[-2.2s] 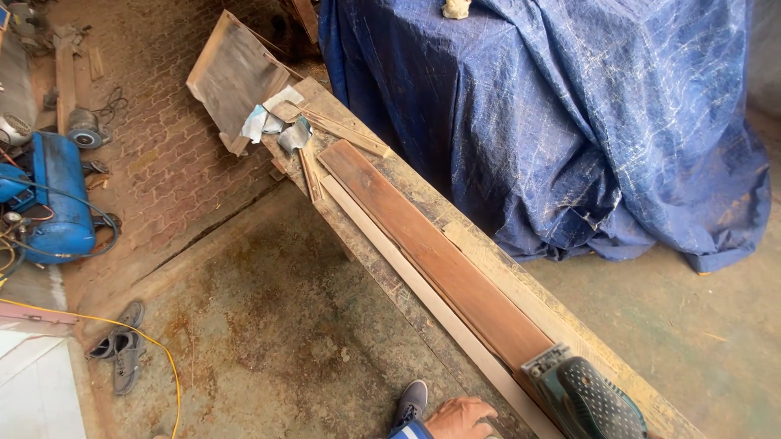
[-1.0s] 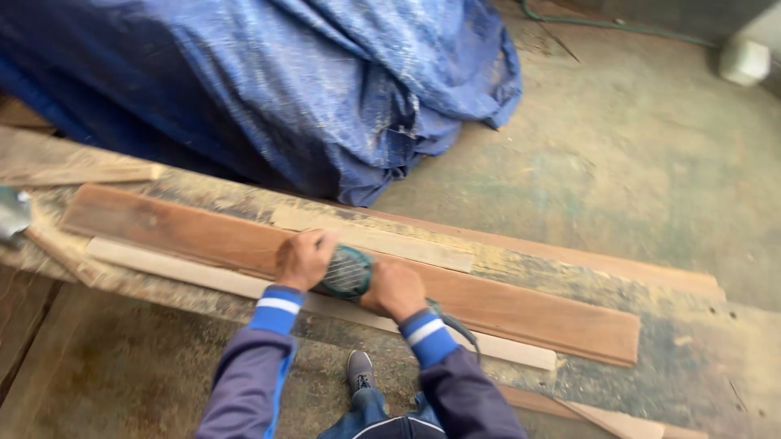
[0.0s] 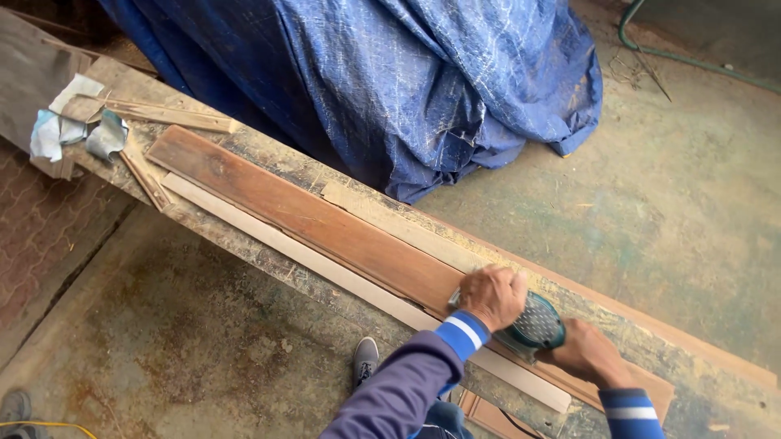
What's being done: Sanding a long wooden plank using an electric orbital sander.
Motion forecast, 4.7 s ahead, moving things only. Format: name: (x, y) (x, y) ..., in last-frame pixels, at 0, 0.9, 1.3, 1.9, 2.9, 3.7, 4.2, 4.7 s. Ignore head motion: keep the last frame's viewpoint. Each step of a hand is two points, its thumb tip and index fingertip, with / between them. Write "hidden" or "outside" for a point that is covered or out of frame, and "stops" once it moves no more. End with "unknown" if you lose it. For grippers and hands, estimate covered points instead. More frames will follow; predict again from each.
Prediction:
teal electric orbital sander: (528, 324) (500, 309) (488, 305) (510, 324) (449, 281) (433, 275) (439, 287) (556, 361)
left hand: (520, 272)/(508, 289) (493, 265)/(480, 288) (480, 261)/(468, 279) (505, 281)/(497, 290) (441, 235)/(429, 255) (426, 229)/(414, 248) (436, 243)/(425, 256) (558, 321)/(537, 330)
right hand: (539, 356)/(554, 342) (517, 342)/(528, 324) (507, 339)/(516, 318) (527, 359)/(536, 341) (465, 313)/(476, 296) (445, 307)/(460, 290) (450, 318)/(464, 298) (562, 388)/(576, 371)

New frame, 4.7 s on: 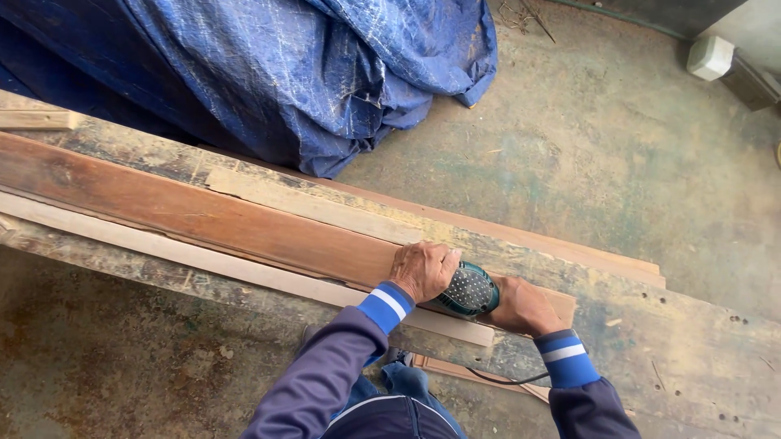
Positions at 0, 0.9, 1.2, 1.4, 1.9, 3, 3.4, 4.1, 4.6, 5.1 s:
teal electric orbital sander: (465, 289) (605, 306) (585, 298) (557, 294) (499, 280) (579, 313) (501, 295) (475, 286) (584, 326) (556, 314)
left hand: (458, 251)/(444, 265) (601, 272)/(586, 287) (578, 263)/(566, 282) (550, 256)/(539, 275) (488, 241)/(479, 255) (577, 282)/(555, 292) (489, 258)/(478, 273) (461, 248)/(451, 264) (583, 294)/(570, 294) (551, 282)/(538, 289)
right hand: (475, 312)/(486, 294) (613, 335)/(614, 316) (593, 325)/(602, 309) (566, 320)/(575, 302) (512, 305)/(519, 284) (587, 336)/(591, 319) (513, 316)/(520, 295) (485, 310)/(493, 283) (594, 350)/(598, 331) (567, 336)/(574, 316)

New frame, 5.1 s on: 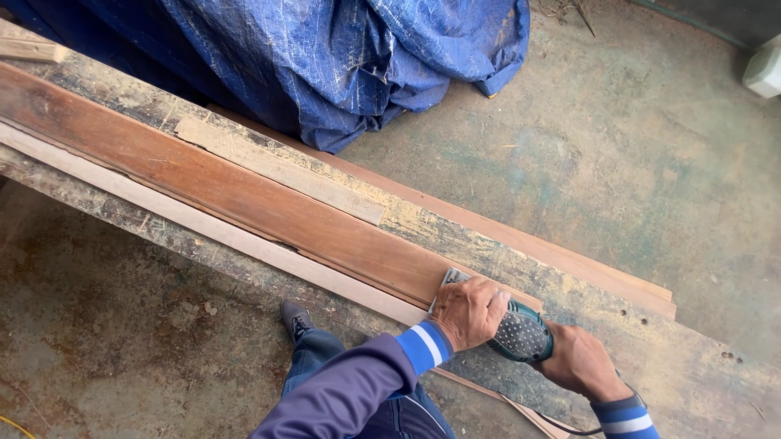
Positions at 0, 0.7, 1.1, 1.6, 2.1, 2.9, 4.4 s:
teal electric orbital sander: (514, 330) (564, 310) (519, 304) (430, 263) (353, 233) (477, 286) (372, 252)
left hand: (506, 294)/(495, 300) (566, 281)/(546, 284) (512, 264)/(500, 275) (414, 215)/(410, 234) (332, 184)/(331, 205) (465, 235)/(458, 250) (352, 202)/(352, 219)
right hand: (524, 356)/(540, 337) (569, 339)/(584, 323) (528, 330)/(543, 313) (447, 291)/(460, 270) (376, 261)/(388, 242) (487, 316)/(505, 297) (391, 279)/(405, 261)

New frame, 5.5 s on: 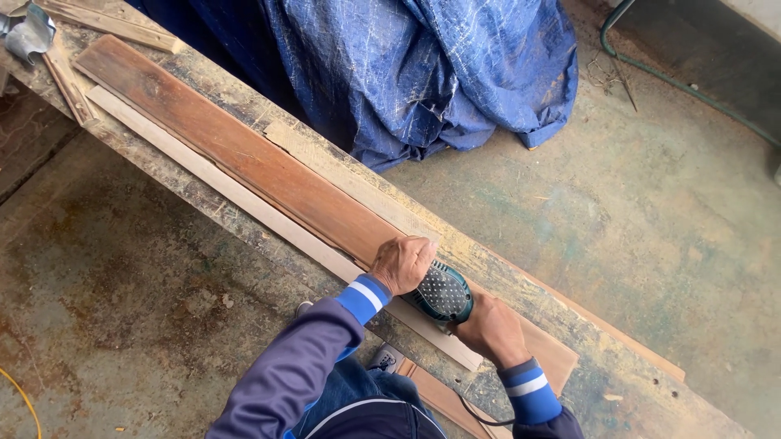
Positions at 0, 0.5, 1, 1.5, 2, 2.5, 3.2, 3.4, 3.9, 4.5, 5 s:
teal electric orbital sander: (439, 291) (567, 368) (559, 371) (508, 331) (598, 402) (579, 390) (528, 351) (565, 370) (584, 364) (474, 283) (352, 219)
left hand: (434, 242)/(424, 256) (575, 318)/(566, 328) (563, 324)/(549, 337) (514, 285)/(493, 304) (603, 353)/(583, 377) (581, 343)/(570, 359) (521, 301)/(508, 321) (561, 321)/(546, 349) (583, 316)/(567, 332) (462, 232)/(456, 252) (340, 169)/(337, 194)
right hand: (445, 322)/(460, 302) (569, 400)/(587, 392) (561, 402)/(581, 395) (509, 357)/(524, 340) (604, 429)/(614, 411) (592, 420)/(595, 392) (530, 378)/(547, 355) (575, 396)/(585, 377) (590, 394)/(605, 380) (488, 311)/(504, 295) (369, 245)/(383, 230)

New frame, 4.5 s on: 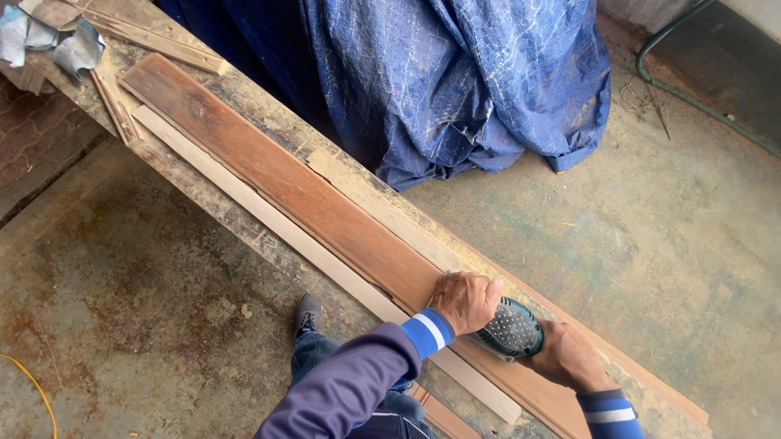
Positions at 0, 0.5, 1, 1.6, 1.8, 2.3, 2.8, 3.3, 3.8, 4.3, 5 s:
teal electric orbital sander: (504, 328) (386, 254) (287, 201) (409, 277) (465, 317) (565, 386) (491, 356) (381, 270) (287, 198) (399, 269) (428, 287)
left hand: (498, 279)/(488, 296) (379, 205)/(371, 227) (284, 154)/(274, 182) (403, 232)/(389, 254) (459, 272)/(449, 289) (563, 332)/(548, 350) (486, 304)/(475, 320) (366, 218)/(365, 239) (273, 148)/(278, 172) (382, 216)/(375, 241) (414, 237)/(405, 259)
right hand: (515, 356)/(530, 340) (401, 281)/(414, 266) (307, 225)/(324, 224) (422, 302)/(438, 293) (477, 351)/(493, 336) (571, 419)/(590, 411) (506, 389)/(522, 371) (398, 298)/(413, 282) (293, 220)/(311, 192) (409, 297)/(428, 284) (439, 315)/(459, 303)

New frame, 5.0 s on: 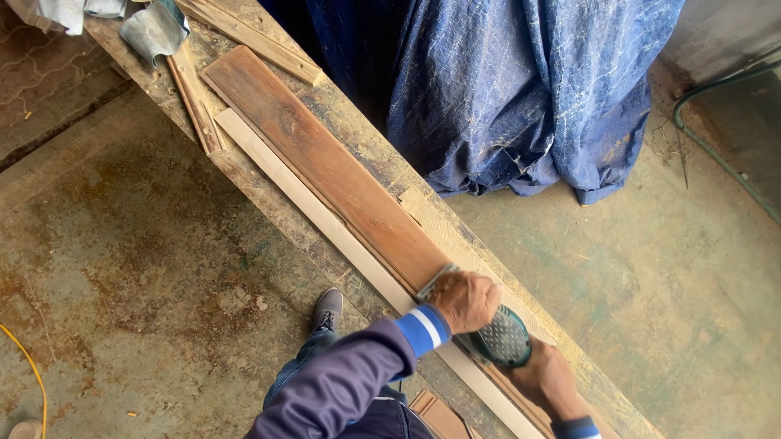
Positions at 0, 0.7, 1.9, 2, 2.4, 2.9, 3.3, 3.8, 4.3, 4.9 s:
teal electric orbital sander: (495, 334) (443, 263) (458, 275) (469, 285) (545, 375) (577, 418) (509, 340) (481, 311) (557, 392) outside
left hand: (497, 286)/(480, 304) (439, 203)/(429, 224) (454, 220)/(447, 234) (467, 230)/(456, 247) (552, 322)/(537, 335) (592, 385)/(574, 389) (523, 292)/(493, 313) (492, 262)/(472, 275) (577, 347)/(550, 361) (629, 409)/(600, 418)
right hand: (498, 361)/(515, 350) (450, 293)/(467, 280) (465, 305)/(482, 292) (474, 317)/(489, 305) (544, 405)/(558, 394) outside/(582, 434) (509, 371)/(524, 354) (486, 343)/(501, 328) (552, 422)/(566, 415) outside

